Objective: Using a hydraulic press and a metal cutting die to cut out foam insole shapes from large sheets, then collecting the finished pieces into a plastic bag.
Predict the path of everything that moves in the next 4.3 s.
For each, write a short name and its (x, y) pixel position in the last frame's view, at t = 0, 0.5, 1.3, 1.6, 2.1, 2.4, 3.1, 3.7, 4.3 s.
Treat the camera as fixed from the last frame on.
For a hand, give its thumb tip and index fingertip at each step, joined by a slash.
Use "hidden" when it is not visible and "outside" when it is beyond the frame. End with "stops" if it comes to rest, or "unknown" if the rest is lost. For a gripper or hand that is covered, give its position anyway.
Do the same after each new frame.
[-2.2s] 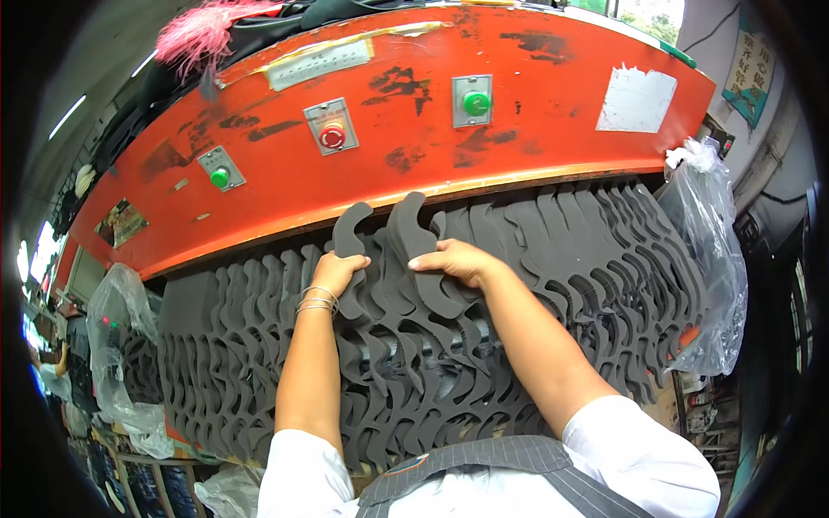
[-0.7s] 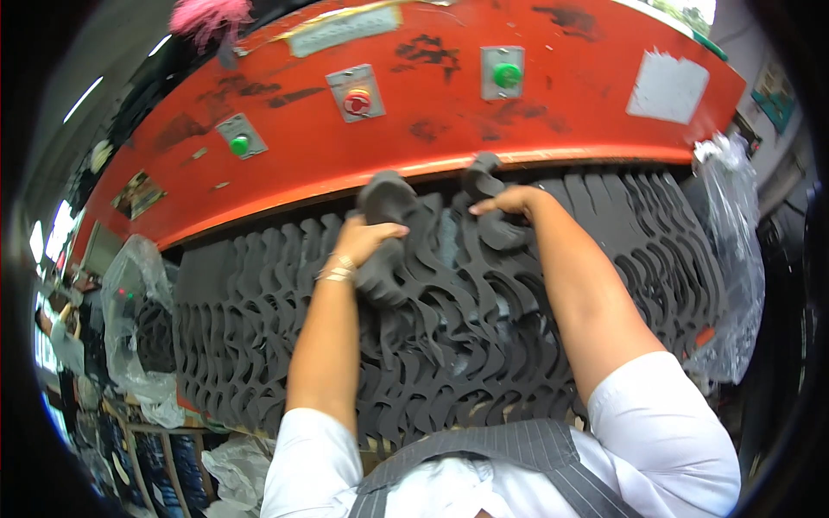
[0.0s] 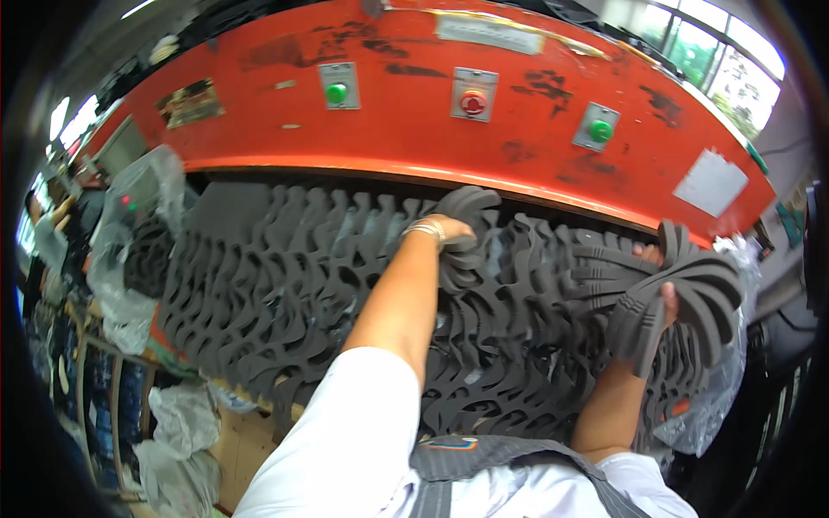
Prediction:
bunch of gray curved foam pieces: (462, 236) (398, 294) (349, 219) (312, 200) (412, 155) (720, 247) (686, 281) hidden hidden
bunch of gray curved foam pieces: (661, 295) (501, 226) (468, 231) (413, 216) (690, 351) (756, 411) (694, 315) (656, 337) (673, 358)
clear plastic bag of foam pieces: (719, 356) (719, 356) (719, 356) (719, 356) (719, 356) (719, 356) (719, 356) (747, 311) (723, 317)
left hand: (474, 240)/(462, 235) (425, 293)/(407, 262) (353, 217)/(337, 219) (322, 212)/(307, 213) (456, 231)/(443, 189) (739, 249)/(736, 244) (686, 302)/(671, 293) (726, 381)/(726, 378) (592, 242)/(583, 239)
right hand: (664, 285)/(659, 243) (488, 210)/(482, 219) (450, 228)/(460, 232) (425, 226)/(441, 225) (671, 310)/(652, 293) (749, 389)/(740, 370) (693, 306)/(695, 306) (657, 353)/(656, 349) (657, 364)/(654, 358)

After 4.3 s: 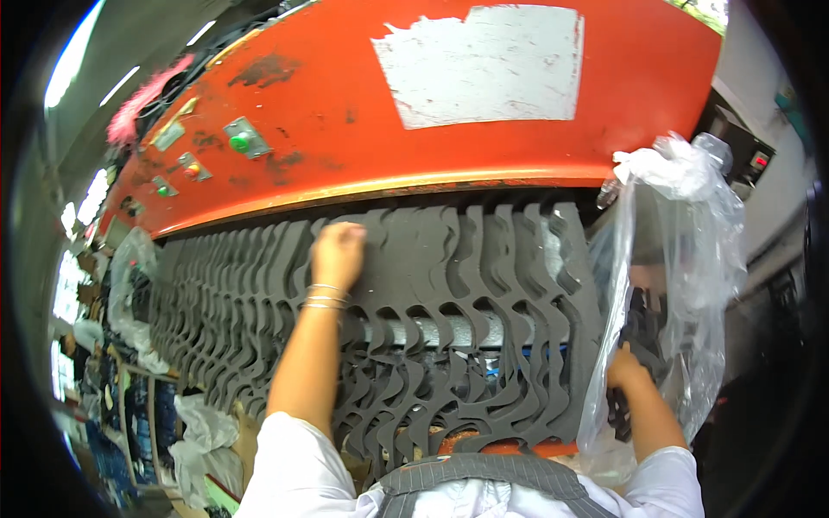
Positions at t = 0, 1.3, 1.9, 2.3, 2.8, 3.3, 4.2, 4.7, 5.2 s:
bunch of gray curved foam pieces: hidden (353, 243) (370, 239) (276, 307) (363, 250) (402, 235) (327, 312) (364, 271) (435, 271)
bunch of gray curved foam pieces: hidden (547, 239) (499, 243) (496, 237) (544, 285) (463, 240) (435, 239) (431, 248) (499, 298)
left hand: (358, 230)/(354, 229) (361, 234)/(353, 221) (381, 238)/(369, 235) (272, 320)/(268, 299) (376, 247)/(375, 230) (413, 231)/(404, 228) (346, 313)/(325, 289) (366, 234)/(379, 238) (453, 263)/(437, 254)
right hand: (602, 366)/(603, 354) (553, 224)/(567, 224) (487, 226)/(515, 221) (486, 224)/(514, 212) (540, 273)/(571, 250) (444, 225)/(477, 224) (412, 223)/(449, 210) (405, 234)/(429, 233) (485, 288)/(502, 275)

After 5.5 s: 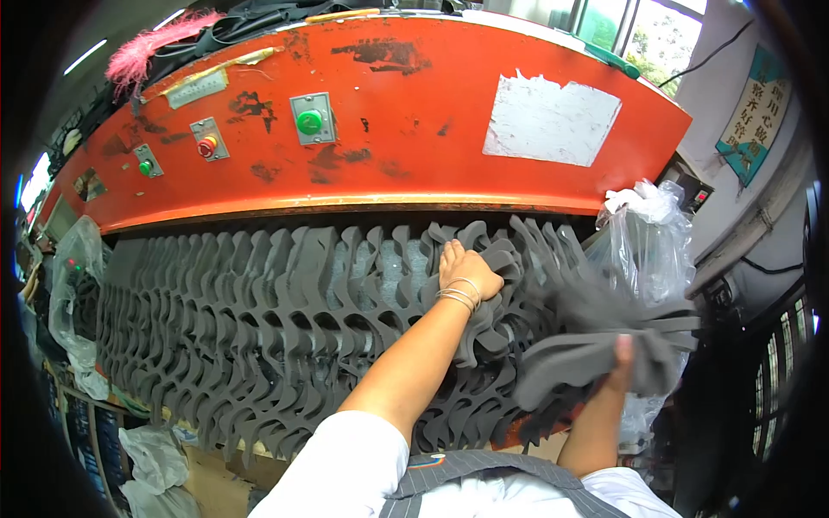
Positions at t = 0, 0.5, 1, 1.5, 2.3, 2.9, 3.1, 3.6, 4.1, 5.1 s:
bunch of gray curved foam pieces: (487, 295) (450, 280) (430, 281) (436, 365) (600, 295) hidden hidden hidden hidden hidden
bunch of gray curved foam pieces: (609, 350) (706, 375) (614, 311) (626, 297) hidden hidden hidden hidden hidden hidden
small stack of gray curved foam pieces: hidden hidden hidden hidden hidden (313, 265) (313, 265) (333, 258) (265, 235) (592, 283)
clear plastic bag of foam pieces: (645, 272) (645, 272) (645, 272) (645, 272) (653, 301) (640, 292) (638, 285) (647, 283) (640, 302) (649, 319)
left hand: (499, 281)/(466, 255) (458, 254)/(444, 250) (434, 264)/(434, 259) (445, 356)/(434, 347) (621, 281)/(580, 270) (625, 352)/(611, 346) (573, 325)/(568, 318) (352, 254)/(328, 254) (301, 251)/(285, 236) (588, 200)/(559, 199)
right hand: (618, 350)/(642, 330) (717, 377)/(727, 350) (620, 303)/(614, 302) (616, 316)/(636, 293) (599, 363)/(602, 354) (615, 317)/(626, 295) (622, 317)/(629, 294) (623, 324)/(626, 313) (649, 383)/(658, 374) (697, 394)/(694, 392)

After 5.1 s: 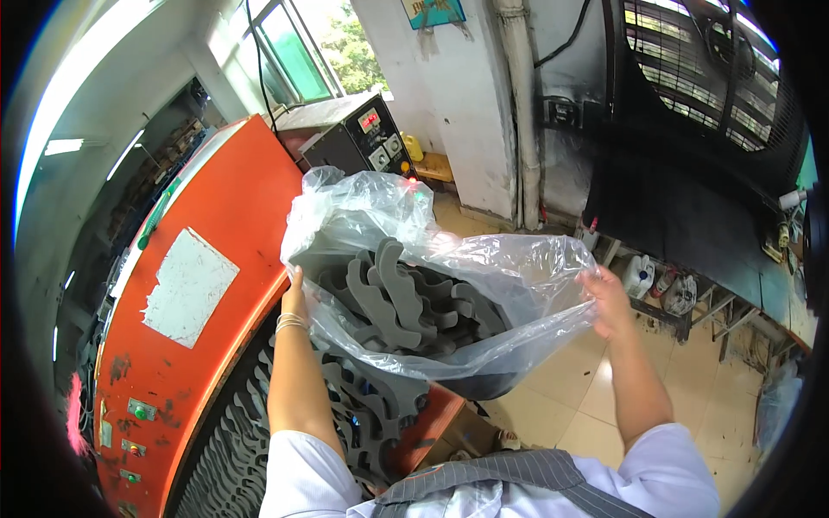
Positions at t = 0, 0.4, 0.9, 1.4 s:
clear plastic bag of foam pieces: (427, 291) (468, 267) (485, 274) (600, 281)
left hand: (298, 264)/(293, 279) (262, 219)/(270, 218) (286, 203)/(303, 200) (171, 10)/outside
right hand: (584, 275)/(581, 274) (707, 225)/(699, 198) (698, 182)/(693, 184) unknown

